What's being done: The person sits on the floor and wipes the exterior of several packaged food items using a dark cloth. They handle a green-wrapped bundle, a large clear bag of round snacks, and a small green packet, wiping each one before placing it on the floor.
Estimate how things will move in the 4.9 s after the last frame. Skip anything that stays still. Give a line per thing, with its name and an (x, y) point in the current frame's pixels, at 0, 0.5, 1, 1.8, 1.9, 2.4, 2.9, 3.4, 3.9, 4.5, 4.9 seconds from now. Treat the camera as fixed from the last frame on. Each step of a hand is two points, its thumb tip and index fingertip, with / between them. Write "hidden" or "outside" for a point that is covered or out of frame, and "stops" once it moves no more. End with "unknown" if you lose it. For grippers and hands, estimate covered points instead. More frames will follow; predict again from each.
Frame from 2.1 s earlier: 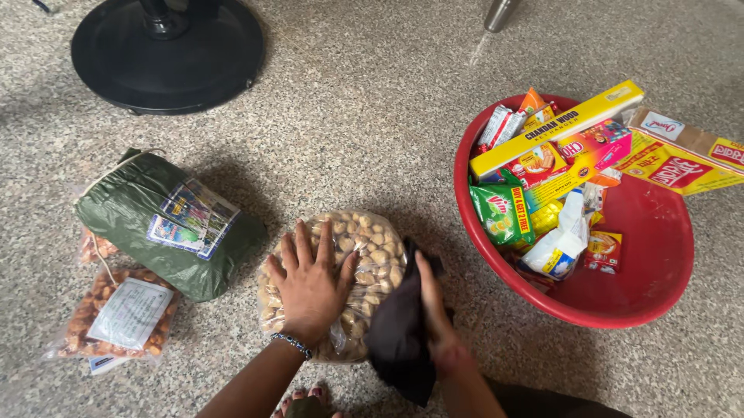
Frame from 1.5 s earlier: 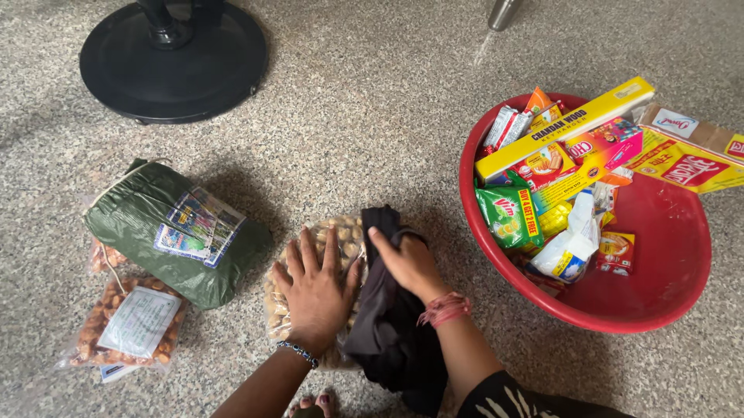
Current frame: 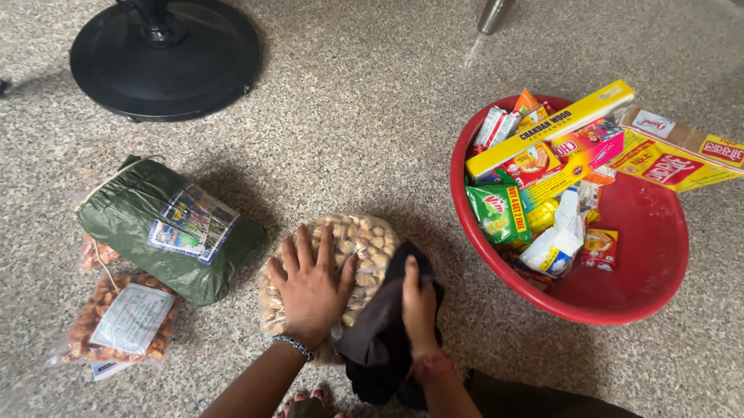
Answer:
large clear bag of round snacks: (332, 287) (339, 286) (335, 287) (353, 285) (354, 288) (346, 288) (350, 287) (348, 287) (351, 286) stops
dark cloth: (384, 325) (438, 321) (377, 275) (402, 341) (403, 350) (402, 300) (406, 337) (401, 314) (407, 327) (399, 316) (400, 355)
left hand: (353, 260)/(324, 228) (339, 277)/(287, 246) (339, 299)/(289, 271) (355, 274)/(331, 231) (356, 276)/(333, 229) (352, 274)/(337, 229) (356, 277)/(346, 230) stops
right hand: (412, 261)/(405, 266) (495, 289)/(470, 273) (353, 218)/(372, 229) (424, 320)/(419, 315) (424, 334)/(421, 330) (370, 236)/(384, 226) (426, 299)/(420, 299) (388, 248)/(406, 225) (431, 267)/(423, 273) (387, 256)/(404, 246) (405, 329)/(430, 303)

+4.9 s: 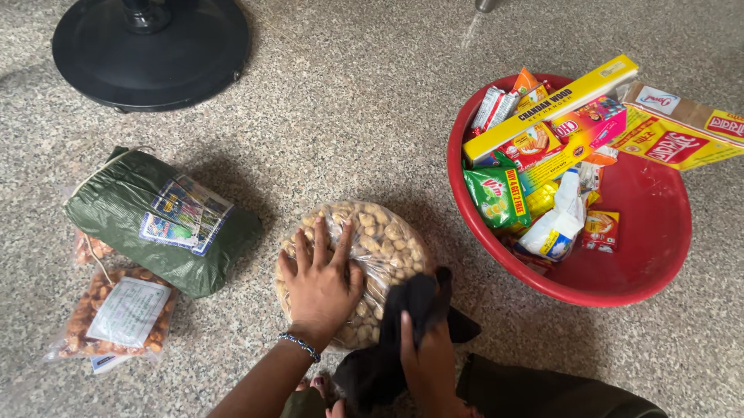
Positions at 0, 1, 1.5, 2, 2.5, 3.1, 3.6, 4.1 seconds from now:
dark cloth: (401, 343) (418, 336) (448, 266) (424, 237) (455, 291) (440, 261) (440, 296) (449, 293)
right hand: (406, 317)/(431, 290) (444, 282)/(435, 276) (468, 212)/(454, 205) (365, 202)/(387, 225) (431, 291)/(423, 292) (397, 214)/(406, 231) (388, 331)/(415, 297) (410, 258)/(423, 251)

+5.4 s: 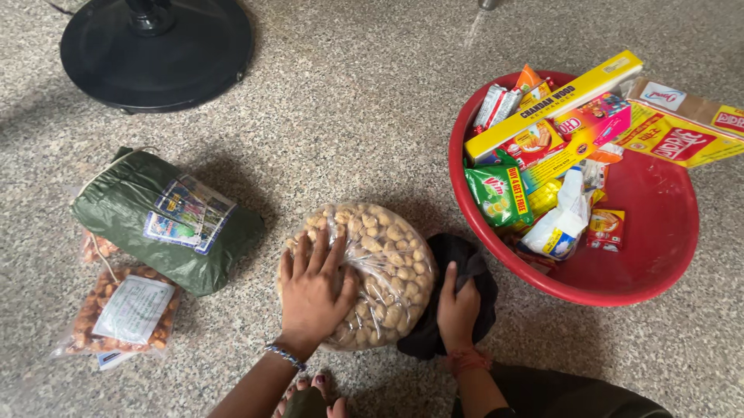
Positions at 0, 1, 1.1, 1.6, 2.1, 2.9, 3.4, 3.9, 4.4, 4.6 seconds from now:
large clear bag of round snacks: (358, 276) (360, 278) (360, 277) (358, 276) (361, 276) (337, 241) (249, 151) (237, 122) (231, 123) (231, 125)
left hand: (350, 270)/(339, 230) (305, 282)/(306, 271) (310, 282)/(305, 271) (324, 280)/(327, 270) (323, 263)/(324, 261) (318, 210)/(324, 208) (193, 54)/(199, 50) (209, 70)/(210, 70) (263, 176)/(234, 130) (267, 192)/(240, 138)
right hand: (449, 265)/(451, 275) (437, 282)/(451, 266) (437, 281)/(452, 265) (437, 281)/(450, 266) (437, 280)/(451, 267) (433, 281)/(452, 264) stops

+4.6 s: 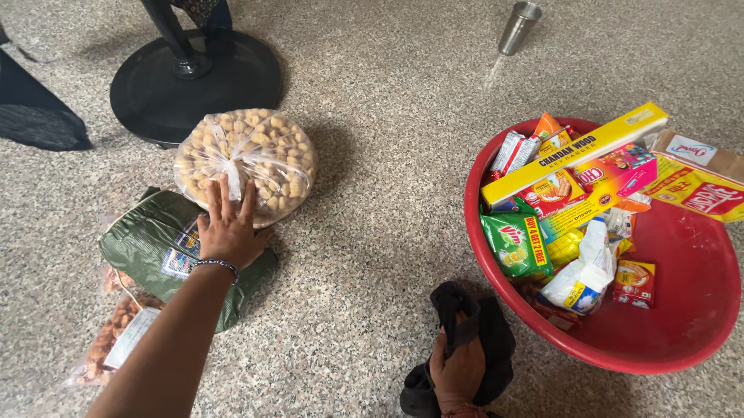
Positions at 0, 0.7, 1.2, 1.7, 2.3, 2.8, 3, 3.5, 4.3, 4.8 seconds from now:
dark cloth: (465, 347) (470, 346) (468, 341) (473, 353) (464, 360) (465, 365) (464, 365) (465, 369) (468, 363) (469, 352)
small green Vim packet: (516, 245) (516, 245) (516, 245) (516, 245) (534, 254) (535, 261) (540, 270) (555, 298) (375, 323) (382, 327)
left hand: (277, 232)/(252, 180) (315, 261)/(285, 212) (386, 263)/(376, 206) (496, 332)/(533, 275) (539, 290)/(522, 209) (535, 290)/(529, 230) (546, 297)/(531, 233) (575, 297)/(541, 265) (347, 309)/(369, 308) (362, 322)/(358, 315)
right hand: (443, 330)/(457, 312) (444, 326)/(458, 307) (443, 347)/(443, 320) (445, 372)/(446, 342) (435, 389)/(437, 364) (437, 389)/(440, 363) (436, 387)/(440, 364) (440, 386)/(444, 365) (454, 373)/(450, 354) (485, 332)/(478, 329)

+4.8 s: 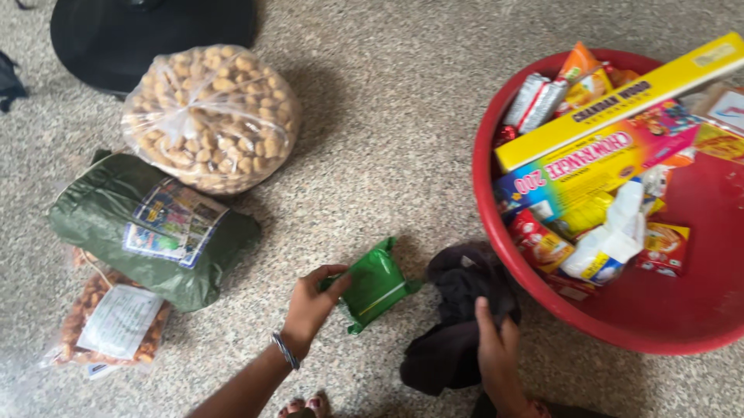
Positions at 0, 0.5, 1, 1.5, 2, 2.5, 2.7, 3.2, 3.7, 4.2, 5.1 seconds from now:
dark cloth: (463, 318) (421, 297) (420, 299) (431, 304) (438, 297) (436, 302) (437, 299) (442, 299) (427, 308) (426, 311) (443, 297)
small green Vim packet: (372, 286) (379, 239) (385, 239) (361, 267) (356, 267) (355, 264) (358, 262) (368, 263) (349, 264) (376, 243) (390, 270)
left hand: (351, 279)/(348, 270) (371, 298)/(351, 238) (363, 293)/(360, 260) (361, 287)/(352, 245) (365, 305)/(350, 246) (361, 295)/(348, 248) (365, 305)/(349, 245) (367, 308)/(351, 248) (349, 290)/(346, 249) (347, 303)/(345, 250) (390, 304)/(352, 271)
right hand: (483, 301)/(476, 295) (349, 291)/(362, 265) (334, 300)/(357, 275) (356, 275)/(380, 248) (366, 243)/(393, 223) (366, 252)/(386, 231) (375, 242)/(400, 222) (388, 249)/(402, 239) (349, 299)/(366, 272) (345, 315)/(365, 284) (456, 273)/(433, 268)

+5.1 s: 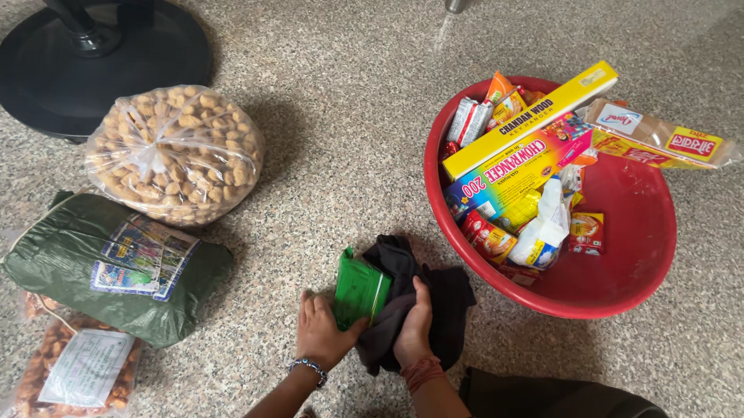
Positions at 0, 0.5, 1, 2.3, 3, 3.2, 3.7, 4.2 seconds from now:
dark cloth: (413, 304) (419, 305) (422, 305) (400, 314) (397, 321) (397, 319) (390, 320) (406, 315)
small green Vim packet: (360, 290) (366, 292) (357, 290) (322, 315) (320, 318) (321, 317) stops
left hand: (366, 320)/(325, 297) (367, 301)/(336, 292) (353, 314)/(336, 277) (325, 317)/(325, 289) (324, 317)/(325, 291) (325, 318)/(326, 296) (318, 318)/(318, 297) (335, 329)/(332, 293)
right hand: (420, 280)/(399, 280) (429, 281)/(406, 277) (440, 290)/(421, 279) (328, 302)/(346, 267) (322, 337)/(343, 298) (321, 348)/(338, 308) (310, 350)/(327, 312) (344, 292)/(362, 263)

